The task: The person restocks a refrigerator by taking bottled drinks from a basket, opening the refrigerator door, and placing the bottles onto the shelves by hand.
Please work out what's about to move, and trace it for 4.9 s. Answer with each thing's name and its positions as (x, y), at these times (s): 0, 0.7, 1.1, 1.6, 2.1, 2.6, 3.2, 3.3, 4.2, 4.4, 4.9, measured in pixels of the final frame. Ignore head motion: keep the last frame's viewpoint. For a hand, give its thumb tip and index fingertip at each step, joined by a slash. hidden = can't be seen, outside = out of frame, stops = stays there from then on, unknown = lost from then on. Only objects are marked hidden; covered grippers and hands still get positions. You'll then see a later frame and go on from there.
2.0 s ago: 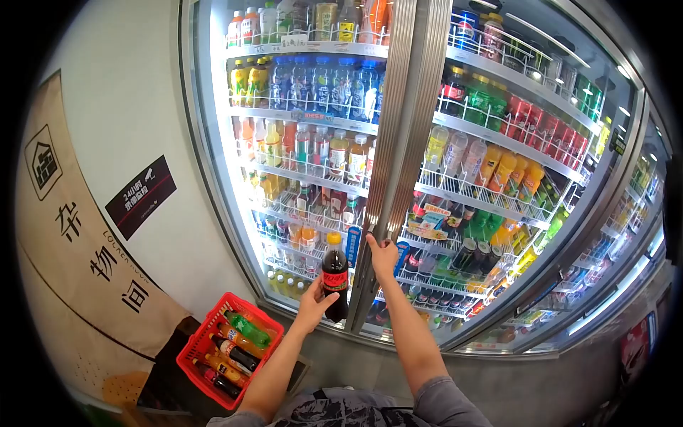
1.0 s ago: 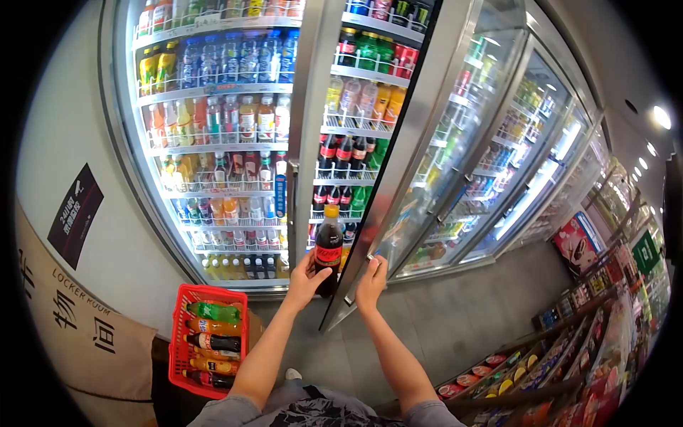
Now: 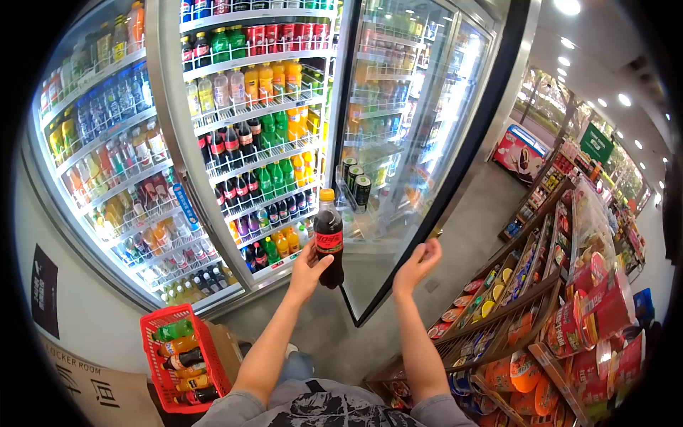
cola bottle with red label and yellow cap: (329, 240) (271, 181) (235, 177) (228, 154) (217, 142) (212, 138) (204, 148) (203, 147) (203, 145) (203, 145) hidden
glass refrigerator door: (416, 155) (419, 121) stops
left hand: (332, 257)/(318, 235) (271, 196)/(267, 183) (237, 186)/(234, 179) (230, 166)/(222, 159) (221, 154)/(212, 151) (214, 148)/(203, 143) (209, 156)/(197, 154) (208, 151)/(199, 154) (214, 163)/(203, 158) (223, 167)/(221, 169) (197, 195)/(203, 194)
right hand: (422, 246)/(431, 240) (280, 186)/(283, 182) (247, 178)/(247, 175) (237, 156)/(237, 153) (224, 147)/(226, 140) (215, 147)/(217, 135) (208, 153)/(209, 144) (206, 151)/(209, 143) (211, 160)/(209, 152) (222, 162)/(221, 159) (223, 172)/(220, 174)

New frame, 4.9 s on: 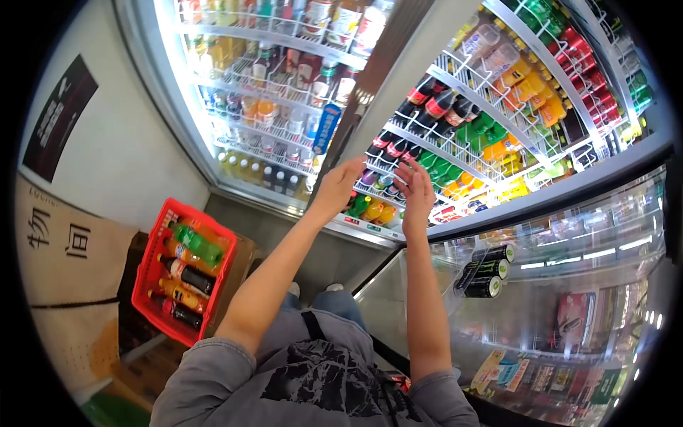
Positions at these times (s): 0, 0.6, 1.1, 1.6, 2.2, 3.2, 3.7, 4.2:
green Sprite bottle: (196, 243) (196, 243) (196, 243) (196, 243) (196, 243) (188, 243) (173, 244) (215, 249)
left hand: (356, 164)/(363, 162) (175, 268)/(190, 243) (126, 355)/(127, 335) (131, 331)/(135, 316) (162, 268)/(167, 261) (184, 248)/(182, 246) (169, 258)/(161, 247) (209, 273)/(207, 250)
right hand: (419, 172)/(410, 161) (287, 207)/(273, 192) (181, 292)/(171, 277) (151, 277)/(149, 266) (173, 238)/(174, 229) (187, 247)/(193, 242) (173, 258)/(177, 239) (217, 273)/(221, 243)

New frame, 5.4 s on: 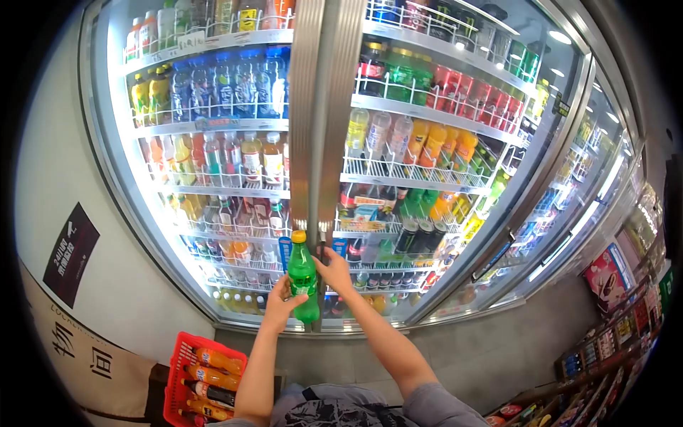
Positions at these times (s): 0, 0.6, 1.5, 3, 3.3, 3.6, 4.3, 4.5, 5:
green Sprite bottle: (303, 279) (273, 295) (322, 357) (447, 329) (418, 278) (411, 255) (426, 206) stops
glass refrigerator door: (448, 165) (445, 159) (474, 250) (590, 254) stops
left hand: (306, 298)/(296, 274) (274, 315)/(269, 291) (320, 379)/(314, 347) (444, 346)/(441, 318) (415, 289)/(412, 272) (408, 266)/(402, 252) (422, 216)/(416, 200) (424, 211)/(419, 193) (421, 209)/(417, 193)
right hand: (310, 258)/(321, 249) (300, 245)/(316, 256) (359, 355)/(357, 358) (457, 333)/(455, 324) (428, 285)/(427, 276) (415, 264)/(418, 254) (427, 218)/(436, 207) (428, 212)/(437, 201) (424, 210)/(432, 198)

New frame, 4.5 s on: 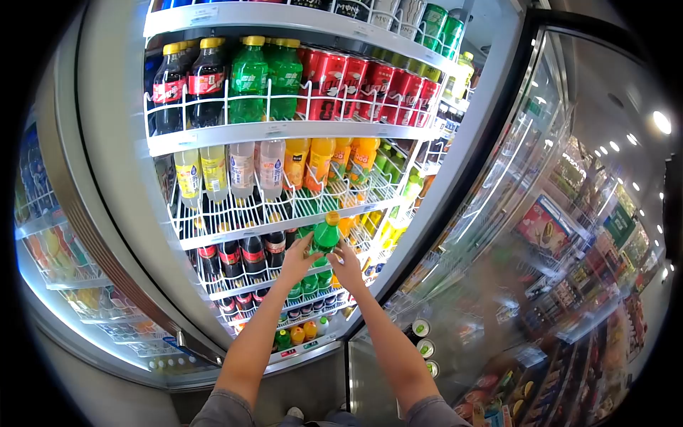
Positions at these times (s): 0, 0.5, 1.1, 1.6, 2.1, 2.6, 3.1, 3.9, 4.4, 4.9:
left hand: (321, 256)/(311, 232) (319, 248)/(310, 227) (317, 241)/(308, 233) (316, 254)/(301, 231) (317, 269)/(303, 249) (310, 317)/(300, 297) (311, 388)/(299, 368) outside unknown
right hand: (328, 256)/(337, 236) (322, 247)/(330, 229) (319, 242)/(329, 231) (321, 246)/(331, 226) (328, 266)/(336, 250) (354, 315)/(366, 298) (350, 370)/(357, 345) outside outside outside

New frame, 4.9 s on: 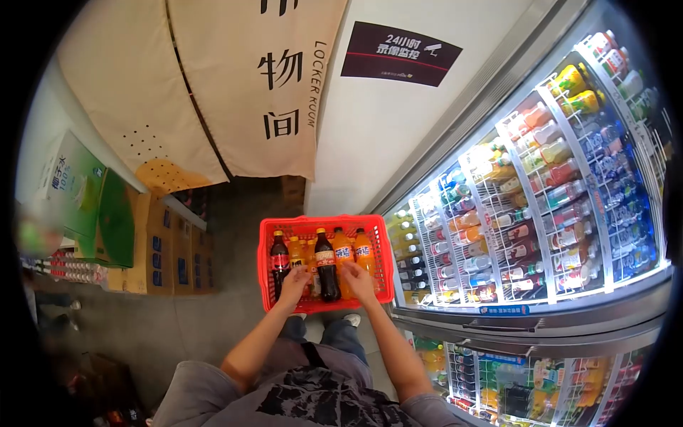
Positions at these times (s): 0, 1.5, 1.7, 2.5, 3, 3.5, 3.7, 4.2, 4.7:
cola bottle with cream label and yellow cap: (326, 265) (315, 261) (326, 258) (453, 312) (501, 351) (495, 353) (494, 351) (481, 342) (465, 345)
glass refrigerator door: (528, 379) (528, 379) (528, 379) (528, 379) (528, 379) (595, 412) (594, 415) (594, 411) hidden
left hand: (308, 274)/(307, 266) (312, 272)/(305, 263) (321, 270)/(316, 257) (448, 325)/(449, 304) (496, 368)/(503, 349) (489, 367)/(495, 350) (488, 363)/(496, 346) (475, 353)/(483, 338) (457, 355)/(468, 340)
right hand: (342, 269)/(343, 261) (318, 276)/(323, 264) (327, 274)/(333, 259) (444, 331)/(457, 318) (496, 368)/(504, 357) (519, 350)/(525, 348) (527, 342)/(526, 346) (530, 334)/(522, 347) (521, 359)/(507, 363)

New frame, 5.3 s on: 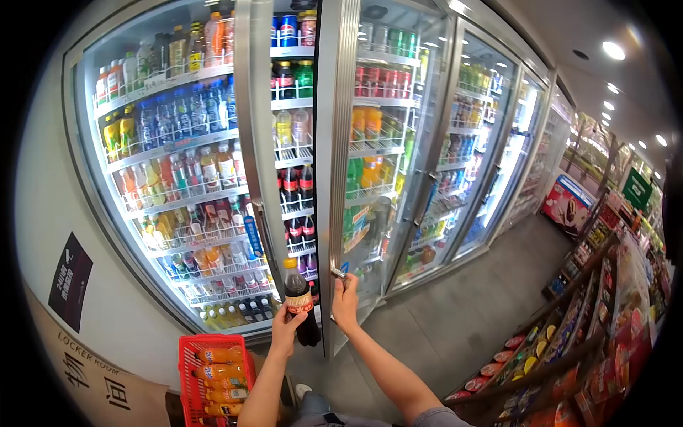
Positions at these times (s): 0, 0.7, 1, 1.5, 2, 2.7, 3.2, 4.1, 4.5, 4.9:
cola bottle with cream label and yellow cap: (300, 303) (369, 309) (379, 303) (339, 254) (323, 216) (334, 185) (337, 168) (336, 174) stops
glass refrigerator door: (384, 176) (473, 239) (508, 176) stops
left hand: (305, 314)/(297, 300) (373, 323)/(364, 304) (382, 316)/(375, 298) (338, 260)/(336, 253) (324, 221)/(320, 215) (334, 191)/(329, 181) (338, 172)/(332, 161) (332, 175)/(328, 171) (335, 190)/(328, 183) (325, 202)/(321, 196)
right hand: (339, 280)/(346, 276) (459, 311)/(456, 309) (453, 318)/(461, 312) (345, 257)/(350, 247) (328, 216)/(330, 211) (337, 190)/(343, 186) (342, 172)/(346, 164) (338, 178)/(342, 172) (340, 190)/(345, 178) (341, 197)/(344, 192)

